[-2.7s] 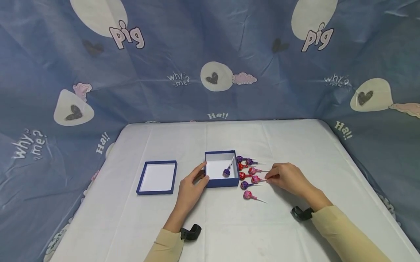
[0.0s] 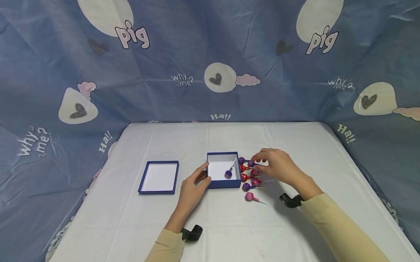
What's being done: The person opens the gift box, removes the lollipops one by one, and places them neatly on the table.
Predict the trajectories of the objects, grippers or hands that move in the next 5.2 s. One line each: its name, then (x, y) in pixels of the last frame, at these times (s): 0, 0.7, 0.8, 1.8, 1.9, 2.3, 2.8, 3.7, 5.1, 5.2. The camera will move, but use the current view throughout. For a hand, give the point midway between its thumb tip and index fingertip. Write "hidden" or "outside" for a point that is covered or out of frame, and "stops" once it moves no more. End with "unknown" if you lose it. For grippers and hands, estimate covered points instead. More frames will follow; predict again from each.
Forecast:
purple lollipop: (228, 174) (228, 174) (228, 174) (228, 174) (228, 174) (228, 175) (227, 174) (227, 164) (239, 156) (240, 156)
right hand: (249, 165) (233, 160) (230, 160) (225, 168) (226, 169) (226, 170) (226, 170) (225, 161) (238, 154) (240, 154)

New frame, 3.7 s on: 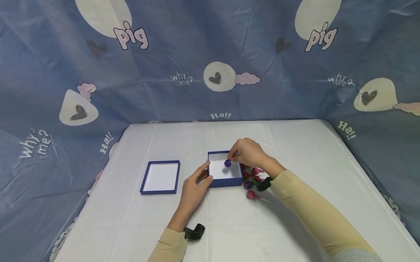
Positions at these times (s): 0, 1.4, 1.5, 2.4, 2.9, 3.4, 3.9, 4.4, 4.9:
purple lollipop: (228, 163) (239, 155) (240, 154) (253, 163) (256, 171) (260, 179) (261, 188) stops
right hand: (226, 160) (239, 153) (240, 153) (254, 162) (258, 169) (262, 178) (263, 187) stops

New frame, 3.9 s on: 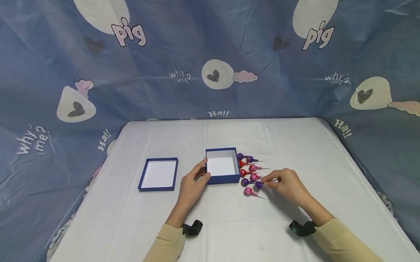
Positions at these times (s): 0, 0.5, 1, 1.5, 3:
right hand: (260, 184) (258, 186) (258, 186) (258, 195) (257, 193)

